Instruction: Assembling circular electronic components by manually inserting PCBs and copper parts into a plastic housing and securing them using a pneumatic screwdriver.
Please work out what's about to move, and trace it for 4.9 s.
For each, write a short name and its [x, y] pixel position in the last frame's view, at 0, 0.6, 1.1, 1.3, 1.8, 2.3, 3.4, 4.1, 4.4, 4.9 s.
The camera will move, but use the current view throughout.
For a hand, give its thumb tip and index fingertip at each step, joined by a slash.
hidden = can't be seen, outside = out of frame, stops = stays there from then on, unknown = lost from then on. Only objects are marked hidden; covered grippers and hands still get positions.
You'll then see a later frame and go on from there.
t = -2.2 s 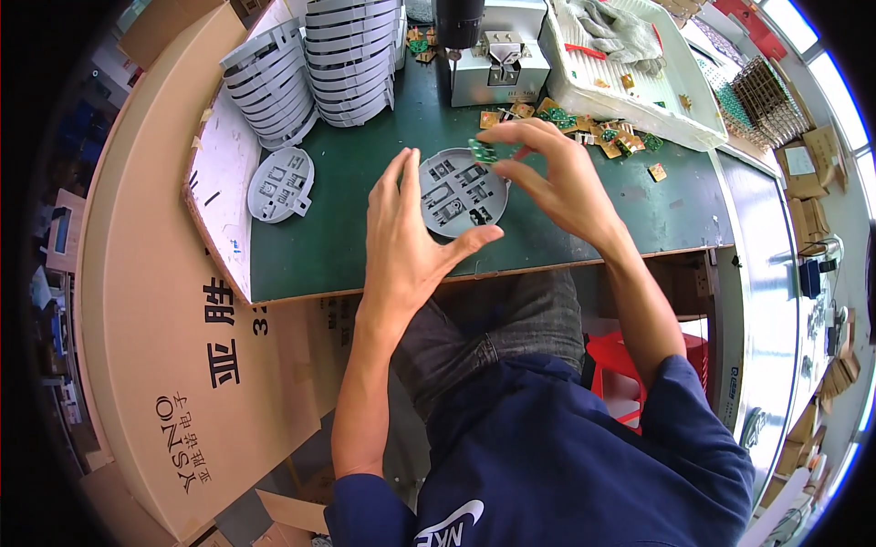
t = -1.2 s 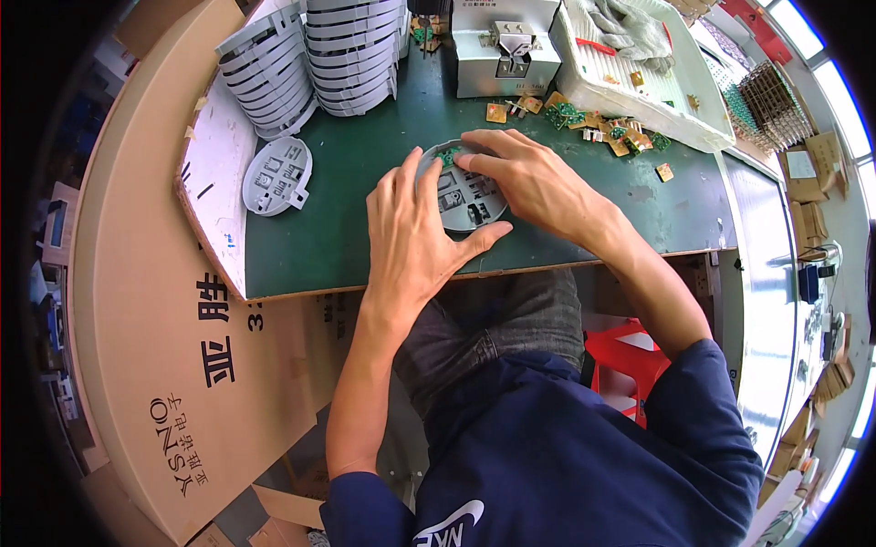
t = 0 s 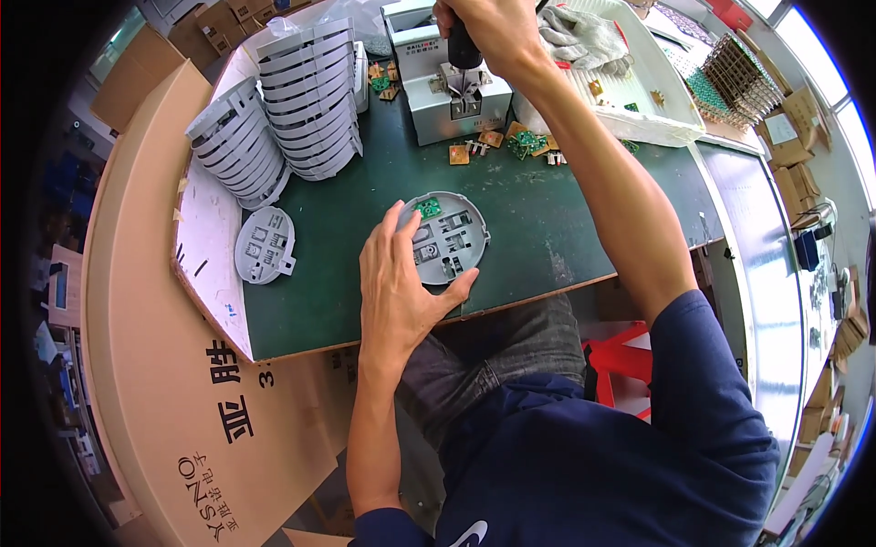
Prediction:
round gray plastic housing: hidden hidden [444, 237] [445, 237] [445, 237] hidden [440, 244] [535, 197] [765, 257] [767, 344]
black hanging power screwdriver: [464, 34] [440, 85] [428, 100] [409, 107] [412, 107] [409, 101] [450, 50] [351, 45] stops
round gray plastic housing: [264, 245] [264, 245] [264, 245] [264, 245] [264, 245] [264, 245] [264, 245] [285, 253] [314, 227] [362, 229]
right hand: outside [373, 83]/[381, 31] [365, 99]/[379, 75] [343, 116]/[374, 96] [343, 115]/[365, 87] [350, 129]/[378, 108] [392, 43]/[411, 31] [558, 176]/[545, 163] [785, 249]/[783, 246] [595, 183]/[582, 149]

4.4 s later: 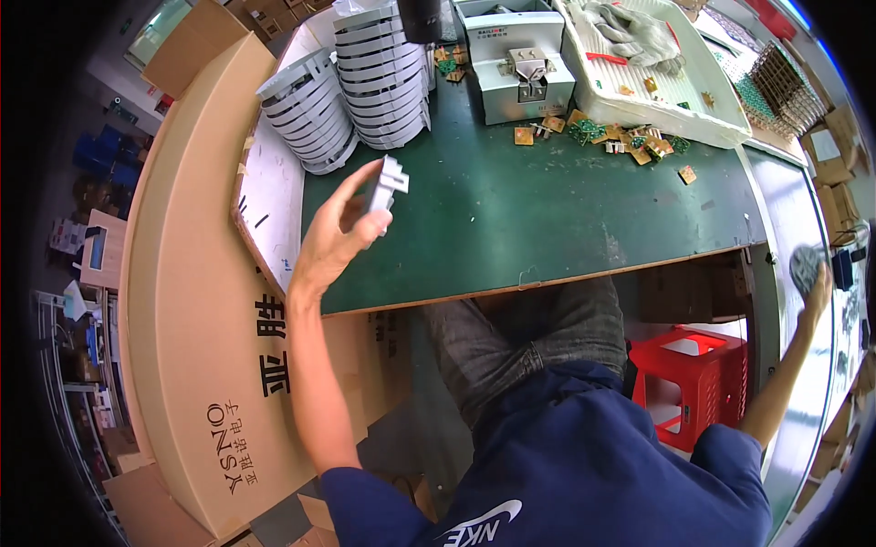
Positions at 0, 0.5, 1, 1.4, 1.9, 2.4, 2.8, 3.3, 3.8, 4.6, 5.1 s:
round gray plastic housing: [805, 271] [772, 402] stops
round gray plastic housing: [383, 189] [433, 190] [422, 212] [508, 196] stops
small green and tan circuit board: [523, 135] [523, 135] [547, 143] [565, 149] [530, 178] [539, 173] [520, 183] [548, 194] [550, 197] [542, 200] [495, 166]
left hand: [382, 214]/[378, 170] [358, 171]/[450, 150] [357, 200]/[437, 166] [545, 224]/[498, 165] [524, 181]/[520, 161] [510, 183]/[510, 160] [526, 201]/[516, 169] [530, 214]/[527, 190] [531, 216]/[531, 198] [531, 214]/[515, 187] [535, 231]/[466, 162]
right hand: [824, 265]/[822, 262] [648, 174]/[636, 140] [532, 153]/[539, 135] [574, 147]/[553, 134] [535, 195]/[520, 160] [542, 194]/[527, 156] [537, 195]/[519, 164] [560, 201]/[526, 177] [562, 210]/[533, 181] [541, 211]/[523, 177] [503, 174]/[493, 148]

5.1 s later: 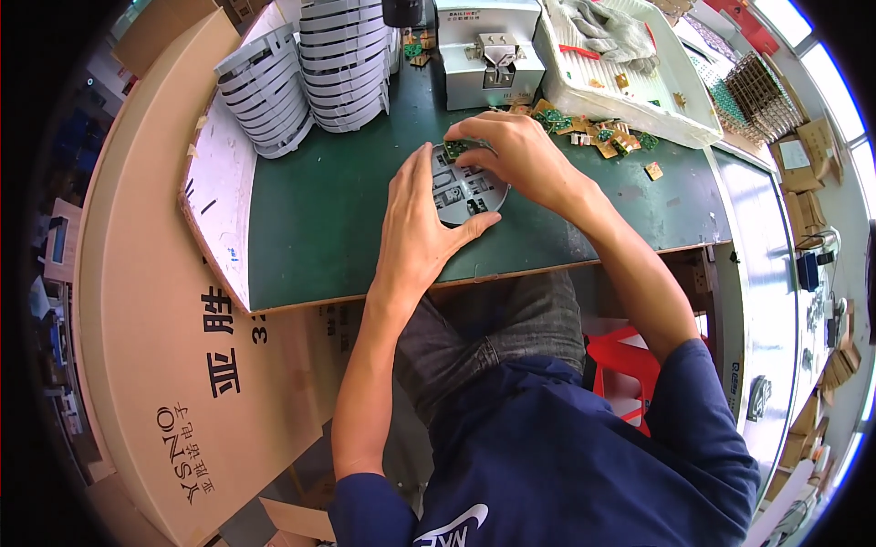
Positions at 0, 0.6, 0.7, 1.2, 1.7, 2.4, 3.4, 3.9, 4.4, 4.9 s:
round gray plastic housing: [465, 183] [463, 183] [465, 183] [463, 182] [466, 181] [467, 182] [448, 195] stops
small green and tan circuit board: [456, 150] [447, 154] [449, 155] [445, 154] [449, 153] [449, 154] [473, 158] [482, 164] [487, 180] [483, 181]
left hand: [494, 220]/[425, 147] [490, 218]/[435, 156] [490, 220]/[435, 157] [489, 218]/[430, 154] [490, 219]/[431, 155] [490, 220]/[427, 146] [462, 174]/[457, 169] [475, 189]/[466, 171] [475, 201]/[470, 184] [473, 205]/[471, 188]
right hand: [463, 160]/[454, 133] [475, 166]/[459, 148] [474, 164]/[460, 148] [465, 162]/[461, 151] [464, 157]/[453, 141] [468, 156]/[465, 144] [471, 180]/[459, 146] [480, 192]/[467, 148] [485, 203]/[470, 159] unknown

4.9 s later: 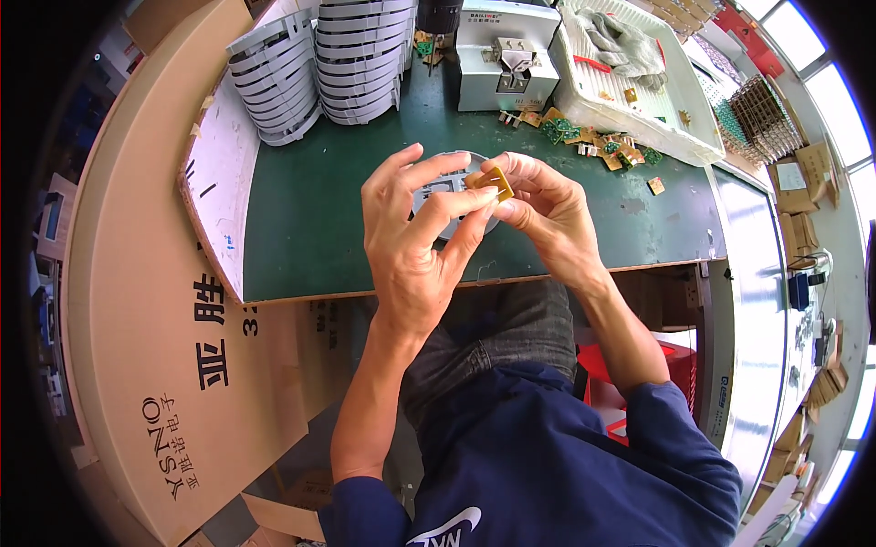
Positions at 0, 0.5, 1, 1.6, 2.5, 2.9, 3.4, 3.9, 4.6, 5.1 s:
small green and tan circuit board: [495, 185] [503, 181] [496, 180] [490, 183] [457, 163] stops
left hand: [483, 208]/[483, 191] [479, 209]/[466, 183] [476, 204]/[468, 193] [469, 201]/[464, 186] [494, 226]/[435, 160] [490, 224]/[439, 164] [491, 223]/[437, 165] [493, 225]/[437, 165] [490, 225]/[434, 163] [486, 226]/[430, 167]

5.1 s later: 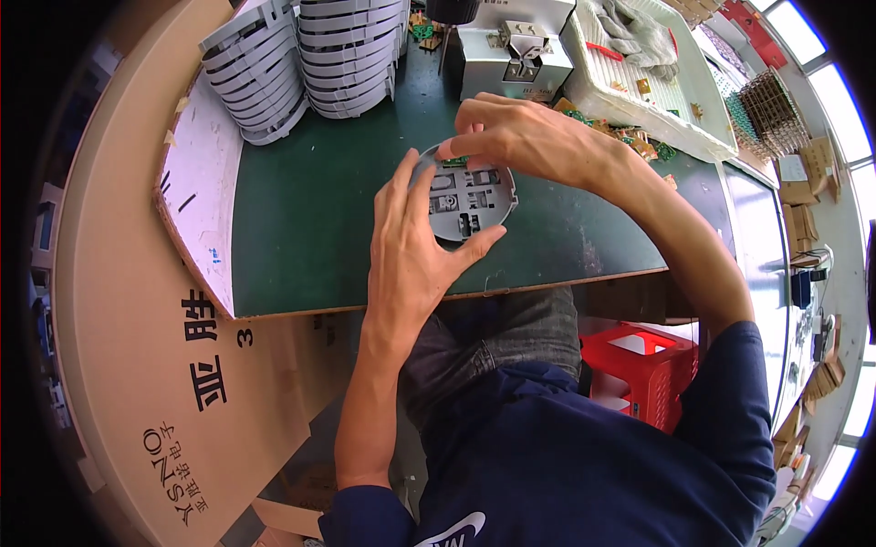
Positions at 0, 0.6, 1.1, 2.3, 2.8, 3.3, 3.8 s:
small green and tan circuit board: [453, 160] [486, 143] [471, 183] [481, 183] [487, 190] [489, 160] [458, 154]
left hand: [494, 231]/[431, 165] [491, 237]/[440, 170] [465, 203]/[453, 192] [472, 214]/[466, 195] [475, 216]/[468, 207] [479, 224]/[440, 179] [498, 231]/[426, 156]
right hand: [481, 167]/[444, 152] [506, 167]/[476, 123] [478, 214]/[455, 163] [486, 213]/[466, 164] [488, 221]/[473, 178] [491, 191]/[478, 150] [472, 162]/[459, 137]

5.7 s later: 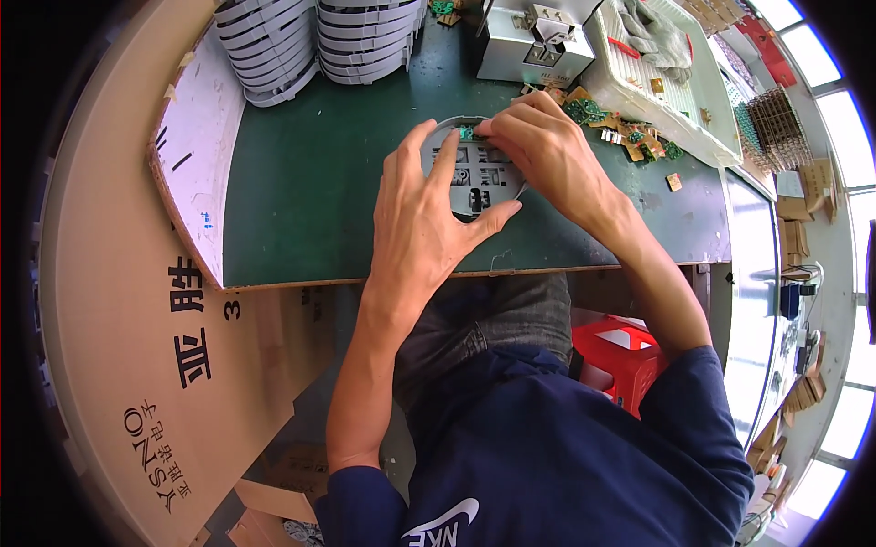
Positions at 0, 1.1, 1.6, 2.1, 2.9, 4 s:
black hanging power screwdriver: hidden outside outside [514, 23] [493, 28] outside
left hand: [506, 207]/[451, 135] [504, 202]/[456, 136] [503, 208]/[452, 137] [502, 205]/[456, 134] [500, 204]/[459, 133] outside

